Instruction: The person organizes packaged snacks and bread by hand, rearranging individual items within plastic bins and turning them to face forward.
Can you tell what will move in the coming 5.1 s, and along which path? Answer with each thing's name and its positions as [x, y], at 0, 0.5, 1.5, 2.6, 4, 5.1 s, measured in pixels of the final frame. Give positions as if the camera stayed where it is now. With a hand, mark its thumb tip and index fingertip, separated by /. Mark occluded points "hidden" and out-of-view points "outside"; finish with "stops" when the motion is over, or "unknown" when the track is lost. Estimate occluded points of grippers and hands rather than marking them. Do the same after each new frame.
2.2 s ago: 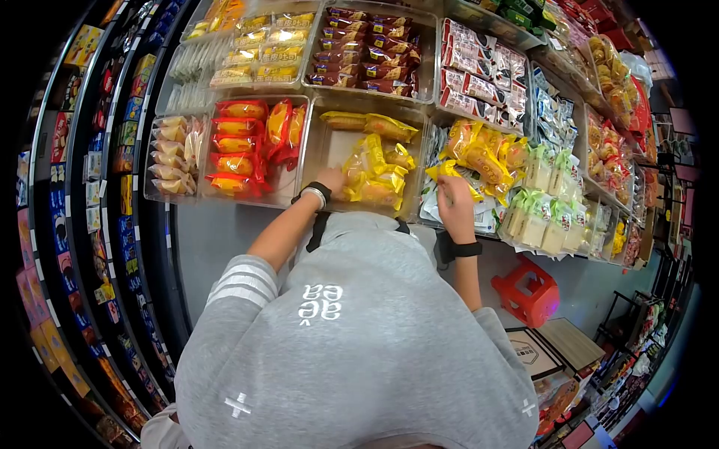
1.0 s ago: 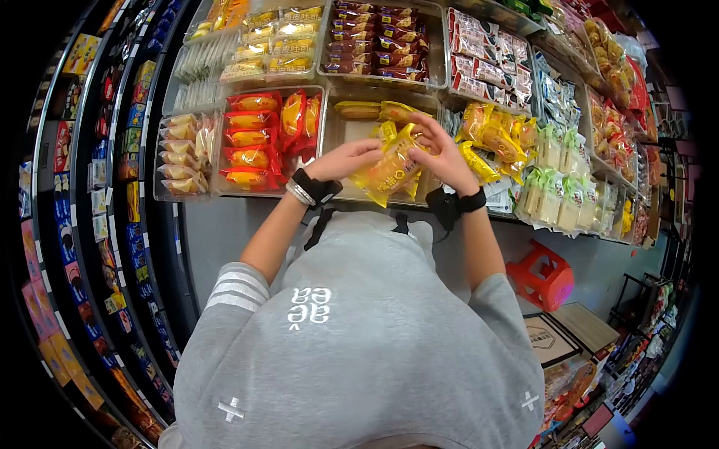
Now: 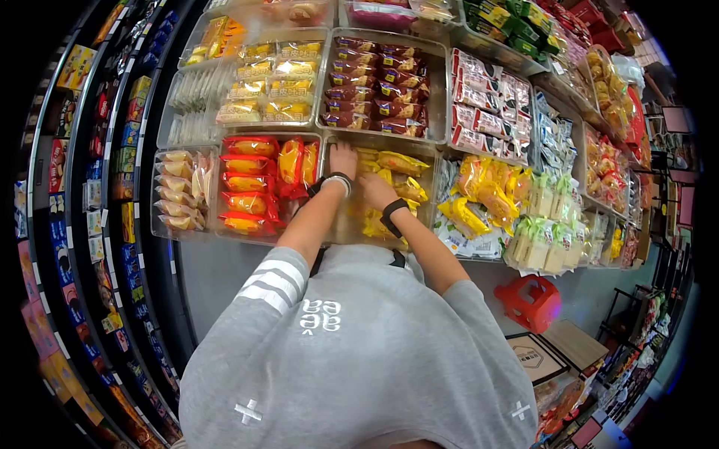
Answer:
yellow wrapped bread packet: hidden hidden [360, 207] [359, 178] [352, 179] [352, 179]
yellow wrapped bread packet: hidden hidden hidden [376, 207] [356, 203] [351, 192]
left hand: [349, 154]/[349, 148] [348, 174]/[343, 161] [357, 208]/[360, 193] [351, 172]/[351, 169] [346, 203]/[347, 194] [346, 207]/[344, 202]
right hand: [365, 186]/[361, 178] [367, 183]/[361, 165] [371, 221]/[369, 199] [379, 214]/[383, 207] [367, 213]/[366, 193] [377, 190]/[393, 177]

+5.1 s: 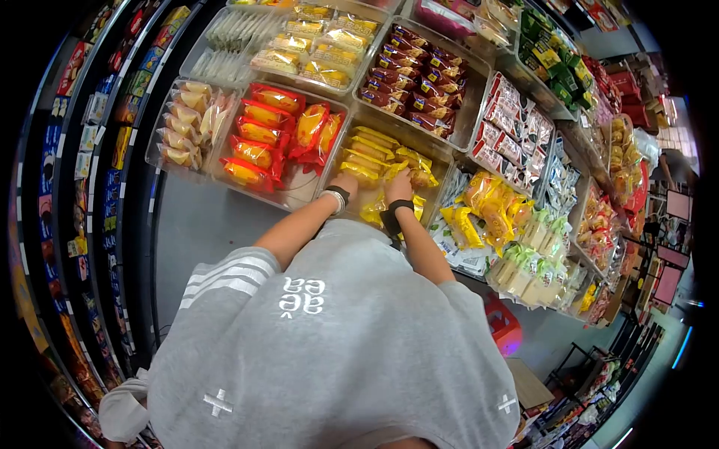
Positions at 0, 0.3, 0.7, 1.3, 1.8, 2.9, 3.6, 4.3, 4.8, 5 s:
yellow wrapped bread packet: [394, 172] [405, 170] [372, 183] [365, 184] [363, 185] [345, 184] [347, 189] [349, 193] [350, 185] [352, 183]
yellow wrapped bread packet: hidden hidden hidden hidden hidden [411, 198] [382, 194] [352, 208] [362, 209] [364, 208]
left hand: [351, 185]/[349, 180] [353, 181]/[348, 181] [369, 167]/[383, 175] [351, 190]/[357, 166] [356, 180]/[354, 181] [347, 202]/[347, 198] [363, 179]/[359, 183] [333, 214]/[326, 202] [347, 209]/[354, 204] [352, 198]/[353, 194]
right hand: [386, 178]/[404, 169] [401, 178]/[417, 166] [392, 209]/[397, 191] [368, 195]/[376, 182] [364, 191]/[364, 184] [353, 175]/[348, 159] [395, 210]/[395, 196] [363, 203]/[361, 190] [367, 188]/[368, 184] [368, 188]/[368, 183]

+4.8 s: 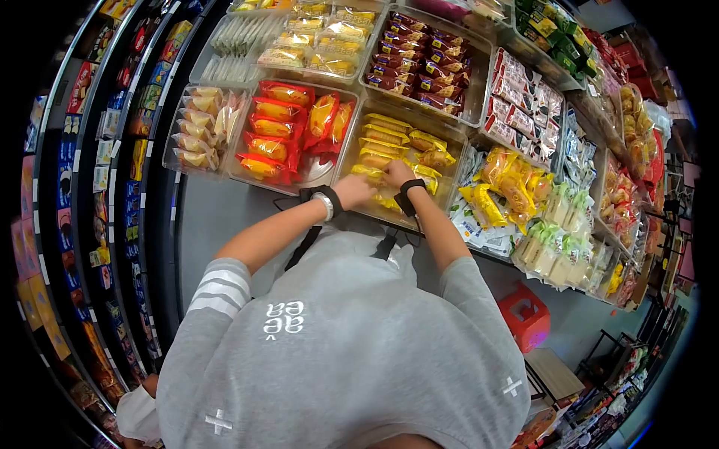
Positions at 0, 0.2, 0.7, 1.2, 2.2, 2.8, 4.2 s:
yellow wrapped bread packet: [380, 193] [382, 194] [380, 195] [355, 189] [374, 193] stops
yellow wrapped bread packet: hidden hidden hidden hidden [411, 203] [394, 193] [431, 141]
left hand: [365, 194]/[371, 189] [370, 184]/[370, 180] [367, 184]/[364, 185] [373, 192]/[371, 192] [371, 186]/[366, 185] [385, 191]/[386, 188] [417, 155]/[425, 142]
right hand: [384, 174]/[385, 170] [385, 174]/[385, 169] [390, 174]/[388, 167] [376, 171]/[382, 165] [422, 203]/[419, 197] [408, 206]/[406, 198] [447, 178]/[456, 168]

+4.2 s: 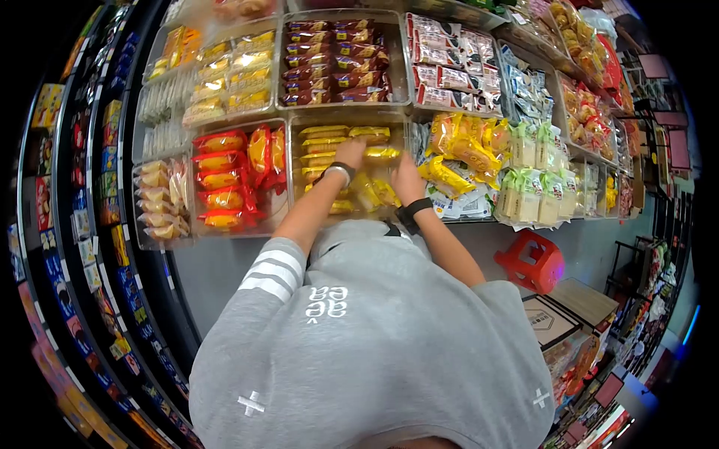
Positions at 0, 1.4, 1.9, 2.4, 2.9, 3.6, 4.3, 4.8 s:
yellow wrapped bread packet: [366, 193] [367, 161] [376, 165] [379, 161] [371, 161] stops
yellow wrapped bread packet: [385, 192] [385, 192] [388, 190] hidden hidden [374, 175] [363, 176] [366, 176]
left hand: [362, 153]/[365, 137] [346, 169]/[348, 156] [363, 170]/[360, 153] [362, 160]/[363, 151] [356, 169]/[352, 164] [357, 173]/[358, 172] [349, 176]/[348, 174] [345, 176]/[341, 173]
right hand: [397, 165]/[403, 152] [394, 172]/[386, 162] [387, 189]/[392, 183] [381, 177]/[380, 173] [380, 199]/[382, 192] [390, 178]/[386, 163] [370, 174]/[372, 174] [355, 189]/[351, 185]

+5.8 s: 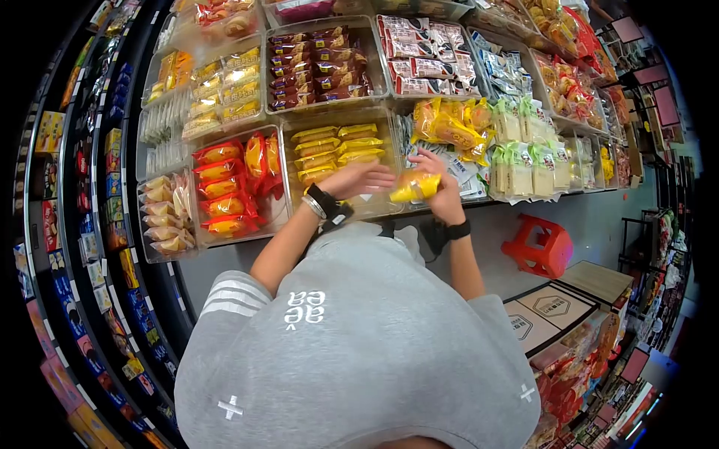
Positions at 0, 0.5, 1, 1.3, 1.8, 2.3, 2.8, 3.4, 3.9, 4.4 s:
yellow wrapped bread packet: [416, 187] [370, 175] [365, 167] [364, 165] [336, 139] [372, 181] [368, 184] [371, 185] [364, 188] [362, 186]
left hand: [378, 160]/[391, 169] [357, 166]/[355, 157] [349, 167]/[348, 156] [356, 168]/[358, 161] [339, 145]/[328, 137] [373, 187]/[377, 172] [353, 184]/[355, 169] [355, 184]/[362, 156] [346, 150]/[348, 137] [344, 137]/[341, 133]
right hand: [413, 186]/[414, 165] [390, 179]/[396, 159] [376, 184]/[386, 176] [369, 192]/[386, 185] [384, 212]/[390, 214] [399, 220]/[403, 221] [365, 198]/[364, 196] [362, 201]/[367, 200] [366, 206]/[368, 206] [362, 195]/[361, 194]

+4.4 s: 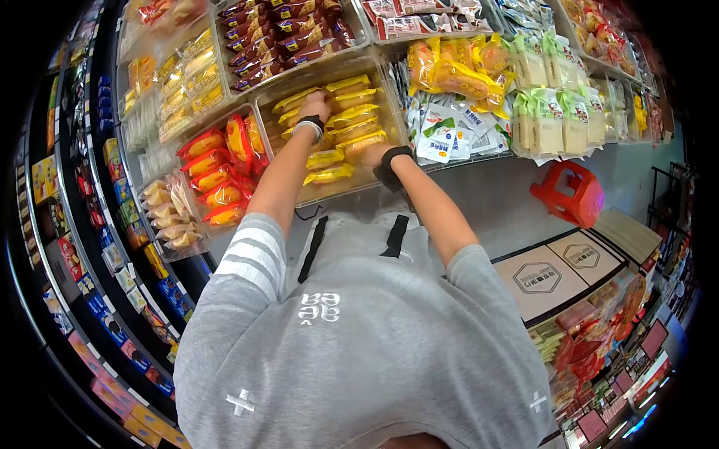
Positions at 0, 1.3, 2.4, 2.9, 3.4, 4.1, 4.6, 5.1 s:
yellow wrapped bread packet: [364, 146] [361, 143] [374, 137] [379, 142] [373, 144] [365, 147] [373, 144] [373, 144]
yellow wrapped bread packet: [424, 64] [424, 64] [349, 82] [346, 100] [352, 99] stops
left hand: [331, 97]/[328, 92] [330, 109]/[329, 107] [349, 129]/[342, 110] [351, 148]/[349, 131] [349, 153]/[350, 137] [279, 158]/[286, 147] unknown
right hand: [364, 157]/[364, 154] [362, 155]/[368, 152] [352, 96]/[359, 77] [352, 106]/[351, 104] [351, 119]/[343, 108] [356, 140]/[355, 140] unknown

